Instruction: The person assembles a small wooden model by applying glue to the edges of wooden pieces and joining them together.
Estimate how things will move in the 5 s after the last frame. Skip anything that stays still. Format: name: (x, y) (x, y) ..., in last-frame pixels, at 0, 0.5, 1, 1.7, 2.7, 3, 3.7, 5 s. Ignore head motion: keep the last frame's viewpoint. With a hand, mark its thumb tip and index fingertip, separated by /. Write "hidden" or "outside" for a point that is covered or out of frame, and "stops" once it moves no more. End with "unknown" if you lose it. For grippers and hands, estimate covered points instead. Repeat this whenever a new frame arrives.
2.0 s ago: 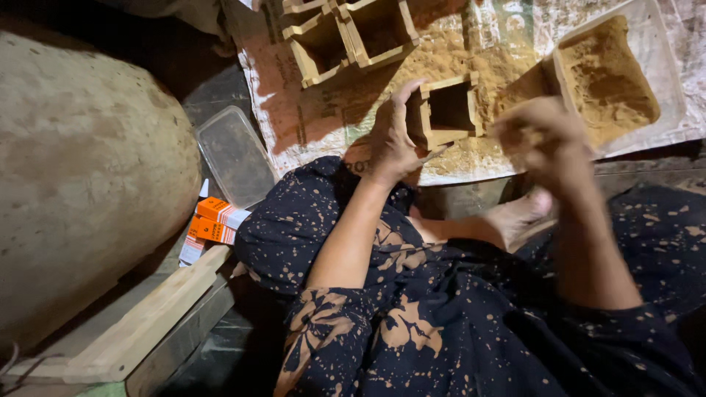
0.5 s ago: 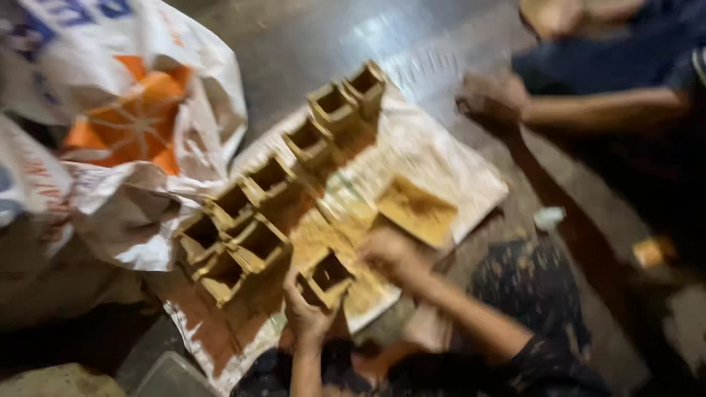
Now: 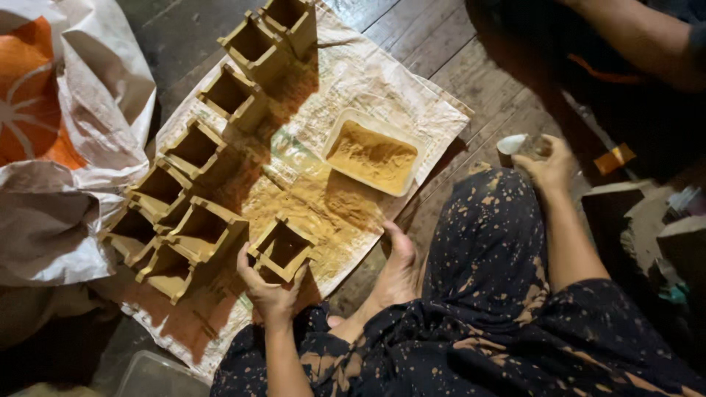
small square wooden box: (284, 249) (279, 248) (277, 250) (282, 247) (283, 252) (293, 251) (297, 251) (303, 255)
small white glue bottle: (515, 146) (481, 133) (319, 247) (310, 257) (318, 241) (304, 235) (299, 237) (265, 267)
left hand: (303, 261)/(245, 244) (301, 258)/(246, 245) (305, 264)/(245, 248) (307, 262)/(249, 247) (308, 266)/(250, 249) (315, 268)/(260, 246) (318, 269)/(263, 247) (303, 268)/(272, 245)
right hand: (515, 154)/(540, 133) (476, 133)/(479, 121) (343, 237)/(336, 228) (341, 242)/(329, 239) (344, 227)/(335, 224) (330, 217)/(325, 217) (330, 224)/(319, 220) (302, 244)/(293, 239)

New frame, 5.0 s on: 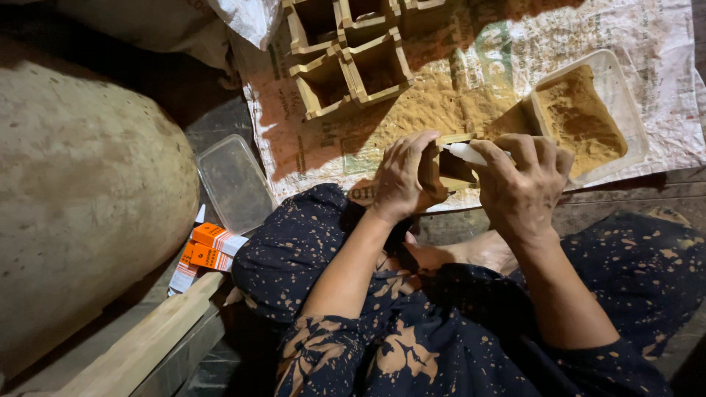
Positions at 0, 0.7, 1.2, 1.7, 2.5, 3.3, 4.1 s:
small square wooden box: (452, 167) (454, 166) (447, 155) (446, 154) (456, 169) (417, 169) (352, 105)
small white glue bottle: (468, 153) (471, 153) (468, 184) (459, 191) (475, 161) (521, 158) (674, 155)
left hand: (437, 177)/(436, 135) (458, 180)/(435, 134) (452, 180)/(423, 127) (449, 172)/(420, 126) (449, 176)/(439, 141) (424, 204)/(381, 132) (361, 149)/(277, 78)
right hand: (475, 157)/(475, 145) (490, 147)/(481, 140) (470, 178)/(478, 170) (464, 184)/(464, 181) (488, 152)/(487, 149) (521, 165)/(532, 152) (655, 160)/(691, 145)

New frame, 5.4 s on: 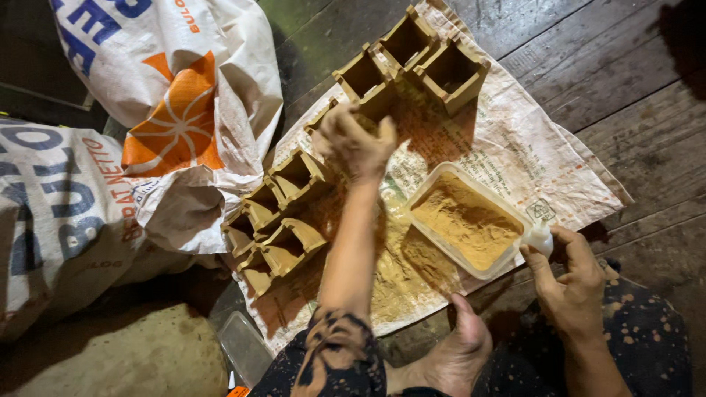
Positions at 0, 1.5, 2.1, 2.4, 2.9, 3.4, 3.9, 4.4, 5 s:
small white glue bottle: (537, 238) (544, 239) (533, 255) (550, 265) (609, 258) (534, 283) (458, 310) stops
small square wooden box: (327, 124) (328, 107) (328, 107) (328, 107) (328, 107) hidden hidden hidden hidden
small square wooden box: (297, 178) (297, 178) (297, 178) (296, 176) (301, 270) (264, 316) (268, 315) (337, 295) (367, 282)
left hand: (379, 123)/(356, 107) (442, 98)/(444, 107) (353, 154)/(327, 145) (299, 198)/(277, 186) (290, 276)/(284, 293) (249, 336)/(245, 314) (258, 333)/(256, 310) (326, 311)/(326, 294) (362, 297)/(351, 280)
right hand: (526, 248)/(545, 231) (523, 247)/(538, 231) (542, 241)/(557, 227) (559, 241)/(577, 228) (615, 242)/(628, 230) (595, 253)/(592, 244) (349, 303)/(333, 276) (379, 264)/(363, 246) (348, 288)/(345, 280)

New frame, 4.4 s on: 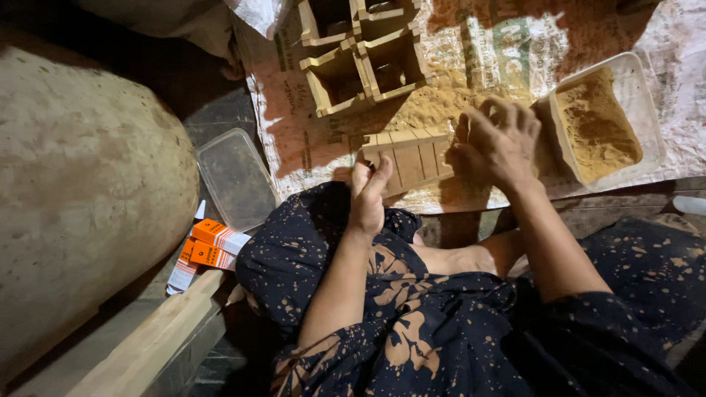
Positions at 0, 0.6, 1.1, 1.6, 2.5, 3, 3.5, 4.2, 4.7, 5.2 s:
small square wooden box: (407, 159) (424, 160) (424, 161) (421, 162) (412, 152) (427, 155) (422, 157) (421, 156) (426, 156) (416, 154)
left hand: (384, 172)/(379, 155) (408, 174)/(397, 153) (413, 176)/(401, 154) (417, 174)/(402, 153) (395, 154)/(373, 140) (425, 173)/(408, 147) (418, 177)/(402, 153) (429, 173)/(411, 150) (427, 177)/(410, 152) (396, 155)/(385, 146)
right hand: (469, 143)/(470, 114) (467, 150)/(472, 139) (461, 145)/(467, 136) (451, 148)/(464, 138) (477, 141)/(474, 129) (474, 138)/(478, 130) (459, 151)/(475, 136) (452, 145)/(470, 135) (447, 155)/(469, 126) (469, 146)/(474, 133)

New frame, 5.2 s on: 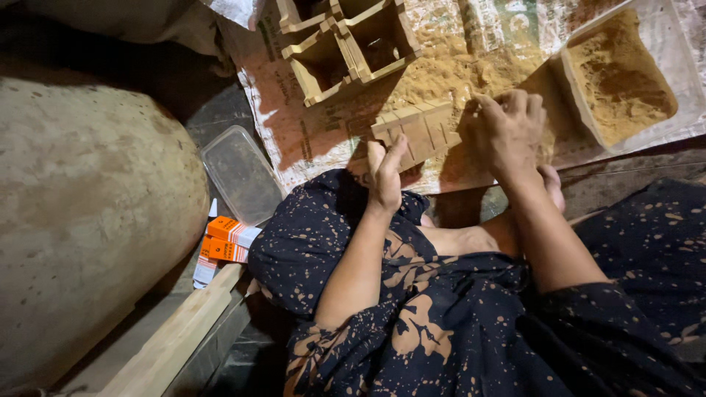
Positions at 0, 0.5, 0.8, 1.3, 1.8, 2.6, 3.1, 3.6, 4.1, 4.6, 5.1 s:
small square wooden box: (417, 133) (435, 135) (428, 133) (422, 131) (423, 131) (423, 128) (443, 135) (428, 129) (429, 127) (429, 128) (426, 131)
left hand: (396, 137)/(385, 127) (429, 161)/(412, 136) (435, 156)/(412, 125) (435, 150)/(411, 115) (438, 153)/(413, 119) (413, 136)/(389, 117) (436, 157)/(418, 133) (424, 155)/(422, 119) (439, 156)/(424, 128) (441, 159)/(420, 118) (421, 163)/(415, 114)
right hand: (473, 119)/(477, 104) (474, 108)/(481, 113) (435, 142)/(438, 121) (421, 151)/(423, 118) (428, 154)/(428, 119) (496, 128)/(497, 116) (504, 117)/(505, 116) (413, 141)/(418, 116) (425, 148)/(419, 119) (417, 148)/(411, 120) (410, 155)/(404, 129)

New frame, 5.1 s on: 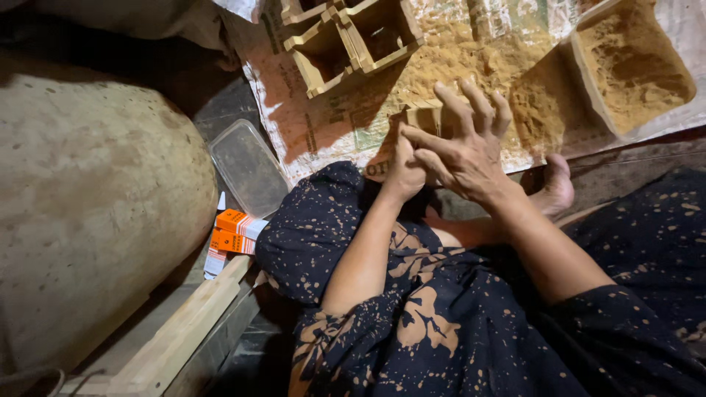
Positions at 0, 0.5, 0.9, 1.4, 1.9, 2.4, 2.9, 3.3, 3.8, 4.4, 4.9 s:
left hand: (426, 157)/(420, 107) (444, 148)/(430, 112) (441, 150)/(425, 117) (442, 146)/(427, 123) (445, 142)/(429, 124) (445, 148)/(426, 115) (436, 145)/(418, 116) (441, 145)/(423, 114) stops
right hand: (414, 148)/(407, 123) (441, 138)/(434, 122) (444, 138)/(437, 113) (434, 142)/(421, 116) (474, 128)/(470, 115) (487, 119)/(483, 110) (487, 117)/(489, 117) (476, 115)/(491, 98) (481, 112)/(495, 92) (498, 105)/(496, 96) (490, 110)/(497, 103)

